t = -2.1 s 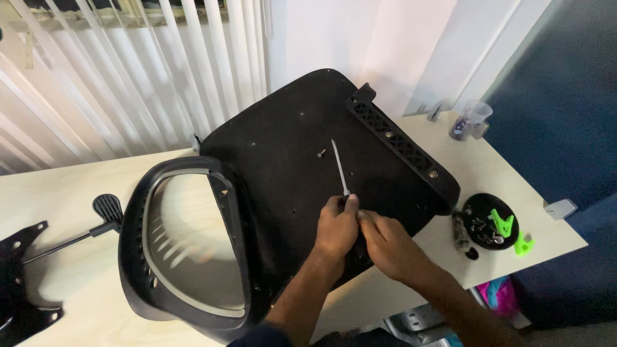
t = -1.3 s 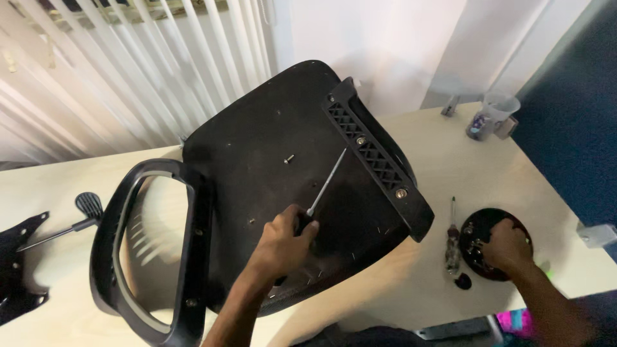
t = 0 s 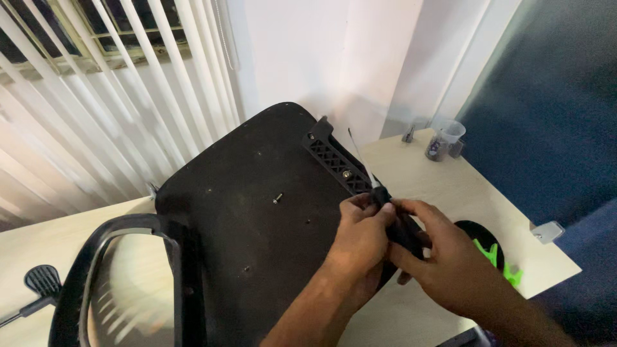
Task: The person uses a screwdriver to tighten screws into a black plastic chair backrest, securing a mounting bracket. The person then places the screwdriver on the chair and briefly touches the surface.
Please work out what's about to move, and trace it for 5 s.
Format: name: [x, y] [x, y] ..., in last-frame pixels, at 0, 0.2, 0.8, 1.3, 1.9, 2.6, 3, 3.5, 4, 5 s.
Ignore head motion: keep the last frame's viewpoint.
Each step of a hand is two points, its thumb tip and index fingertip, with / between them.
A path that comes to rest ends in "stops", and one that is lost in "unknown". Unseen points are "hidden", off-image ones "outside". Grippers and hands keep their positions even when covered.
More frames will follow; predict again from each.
black-handled screwdriver: [380, 195] [411, 188] [368, 117] [356, 119] [333, 122] [344, 115] [338, 114] [337, 116] [330, 117] [315, 124]
left hand: [386, 205]/[375, 205] [376, 188]/[371, 192] [358, 192]/[336, 168] stops
right hand: [381, 242]/[390, 209] [418, 202]/[430, 187] [376, 96]/[392, 71] [356, 99]/[369, 75] [317, 108]/[334, 86] [328, 94]/[348, 79] [319, 93]/[340, 80] [323, 104]/[334, 94] [315, 103]/[331, 87] [312, 138]/[300, 127]

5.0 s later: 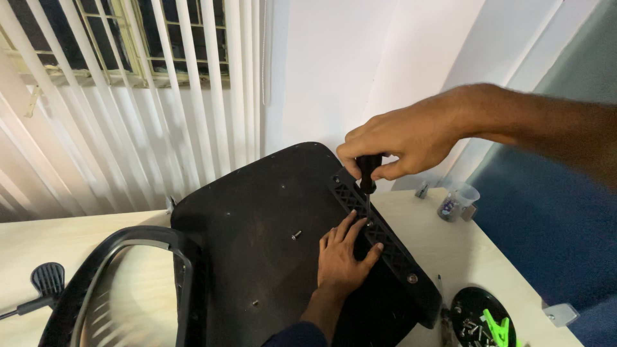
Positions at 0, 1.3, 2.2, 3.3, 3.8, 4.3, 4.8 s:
right hand: [363, 194]/[351, 181] [359, 177]/[351, 159] [362, 175]/[356, 152] [374, 167]/[372, 145] [375, 167]/[373, 146] [376, 158]/[383, 141] [365, 170]/[365, 160]

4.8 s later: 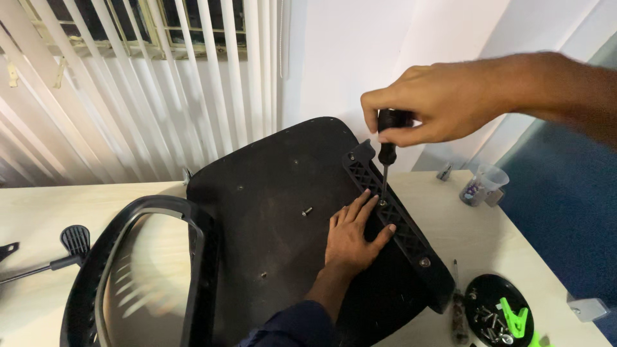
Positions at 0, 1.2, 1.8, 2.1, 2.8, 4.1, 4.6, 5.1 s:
right hand: [375, 146]/[376, 136] [378, 145]/[383, 135] [386, 146]/[375, 129] [382, 154]/[379, 143] [396, 137]/[398, 117] [393, 133]/[393, 113] [388, 129]/[389, 113] [385, 153]/[369, 129]

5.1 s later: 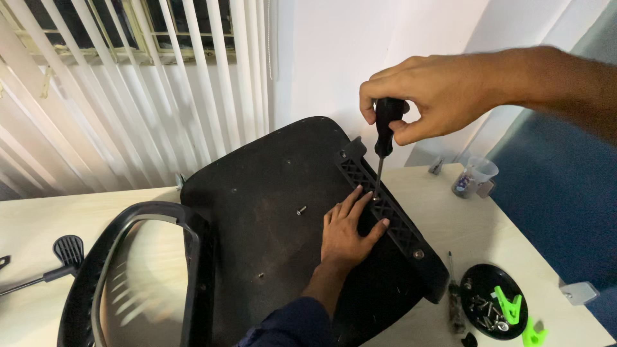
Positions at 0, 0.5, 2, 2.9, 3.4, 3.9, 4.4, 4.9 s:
right hand: [373, 147]/[356, 125] [386, 133]/[378, 114] [387, 134]/[373, 114] [391, 127]/[393, 107] [383, 134]/[376, 117] [389, 140]/[370, 118] [386, 144]/[376, 123] [400, 157]/[385, 143]

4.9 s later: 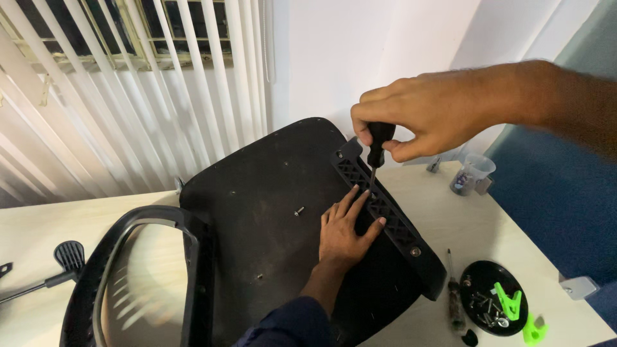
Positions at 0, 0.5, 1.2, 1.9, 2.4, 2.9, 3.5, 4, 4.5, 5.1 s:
black-handled screwdriver: [376, 156] [441, 135] [435, 207] [457, 178] [449, 170] [409, 160] [367, 146] [349, 153] [346, 148] [345, 149]
silver screw: [371, 196] [373, 196] hidden hidden [374, 191] [372, 193] [365, 189] [357, 195] [351, 193] [353, 190]
left hand: [384, 222]/[367, 193] [376, 201]/[371, 189] [378, 198]/[391, 190] [387, 196]/[389, 183] [374, 199]/[367, 189] [375, 196]/[371, 190] [374, 196]/[370, 192] [370, 199]/[368, 192] stops
right hand: [395, 155]/[380, 141] [482, 151]/[477, 148] [459, 220]/[462, 223] [481, 183]/[497, 168] [474, 165]/[491, 138] [417, 146]/[431, 117] [356, 123]/[381, 105] [341, 142]/[349, 121] [333, 122]/[354, 107] [337, 146]/[340, 132]

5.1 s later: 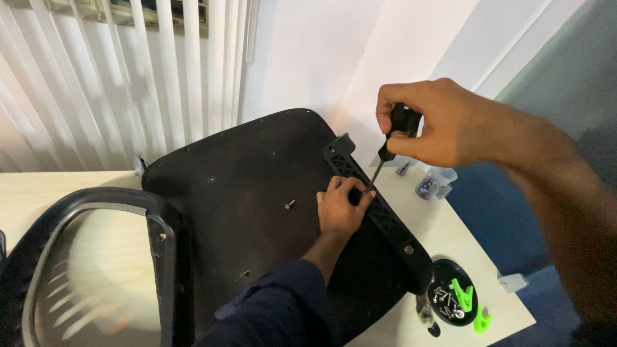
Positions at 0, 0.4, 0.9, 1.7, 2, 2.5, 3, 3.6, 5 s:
black-handled screwdriver: [389, 148] [377, 143] [373, 139] [373, 141] [378, 138] [388, 133] [391, 135] [377, 142] [386, 141]
right hand: [382, 144]/[383, 130] [368, 125]/[377, 100] [361, 125]/[376, 109] [367, 128]/[378, 113] [386, 126]/[385, 115] [385, 112]/[400, 100] [409, 122]/[397, 111] [372, 132]/[372, 118] [384, 126]/[393, 114]

